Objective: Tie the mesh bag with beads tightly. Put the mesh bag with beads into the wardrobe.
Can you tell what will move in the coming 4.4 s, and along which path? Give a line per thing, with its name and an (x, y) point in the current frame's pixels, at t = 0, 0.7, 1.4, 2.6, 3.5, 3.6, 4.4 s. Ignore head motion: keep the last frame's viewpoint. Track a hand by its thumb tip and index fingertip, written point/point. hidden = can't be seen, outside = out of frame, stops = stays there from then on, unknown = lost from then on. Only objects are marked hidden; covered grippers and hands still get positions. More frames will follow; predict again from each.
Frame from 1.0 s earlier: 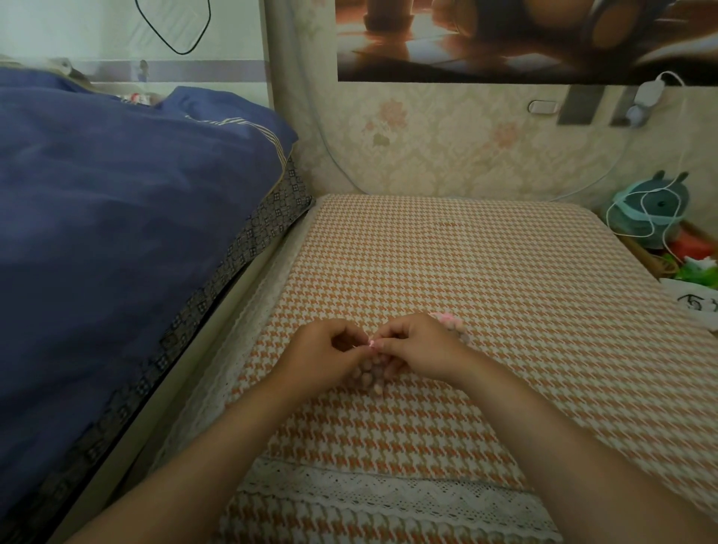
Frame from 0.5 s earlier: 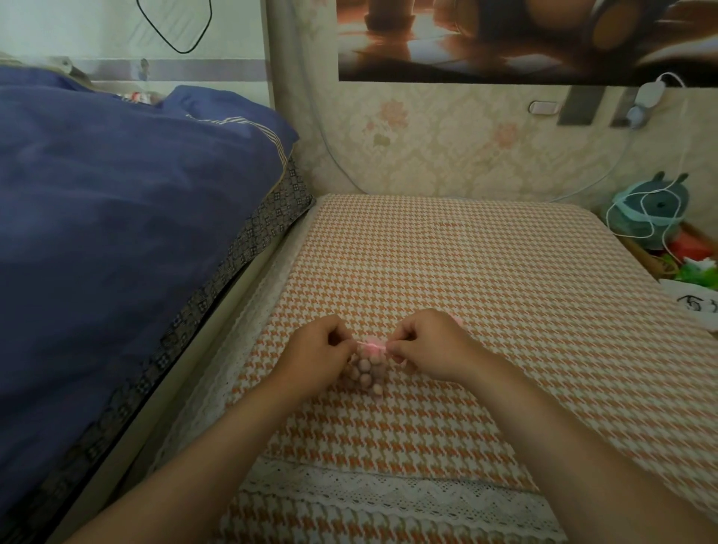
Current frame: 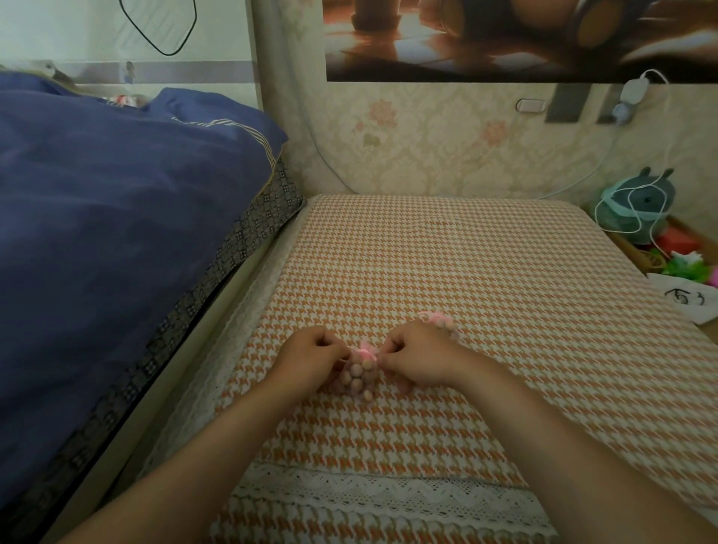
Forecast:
pink mesh bag of beads: (359, 375) (357, 384) (396, 341) (518, 343) outside hidden hidden
pink mesh bag of beads: (443, 328) (443, 328) (441, 329) (564, 351) hidden hidden hidden
left hand: (344, 350)/(343, 357) (353, 355)/(350, 358) (411, 357)/(396, 345) (530, 355)/(515, 354) unknown
right hand: (380, 356)/(386, 371) (382, 366)/(392, 389) (422, 348)/(433, 313) (540, 355)/(565, 370) unknown

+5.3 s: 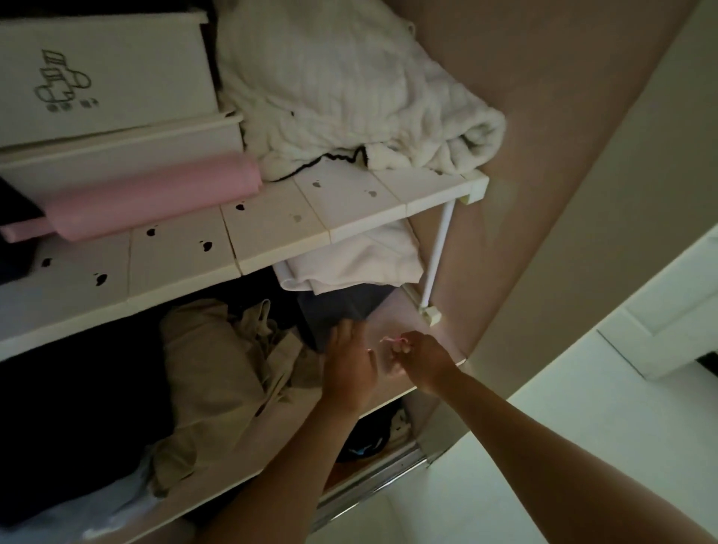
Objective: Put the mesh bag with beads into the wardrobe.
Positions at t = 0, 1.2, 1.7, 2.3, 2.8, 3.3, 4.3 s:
pink mesh bag of beads: hidden (353, 363) (362, 368) (355, 360) (460, 320) hidden hidden
pink mesh bag of beads: (395, 352) (432, 340) (437, 336) (437, 336) (437, 336) (437, 336) hidden
left hand: (371, 356)/(368, 335) (438, 332)/(451, 334) (355, 326)/(363, 318) (368, 367)/(367, 350) (461, 309)/(453, 309) outside unknown
right hand: (397, 349)/(401, 350) (448, 362)/(433, 330) (400, 353)/(390, 335) (376, 374)/(370, 359) (446, 347)/(448, 303) outside unknown

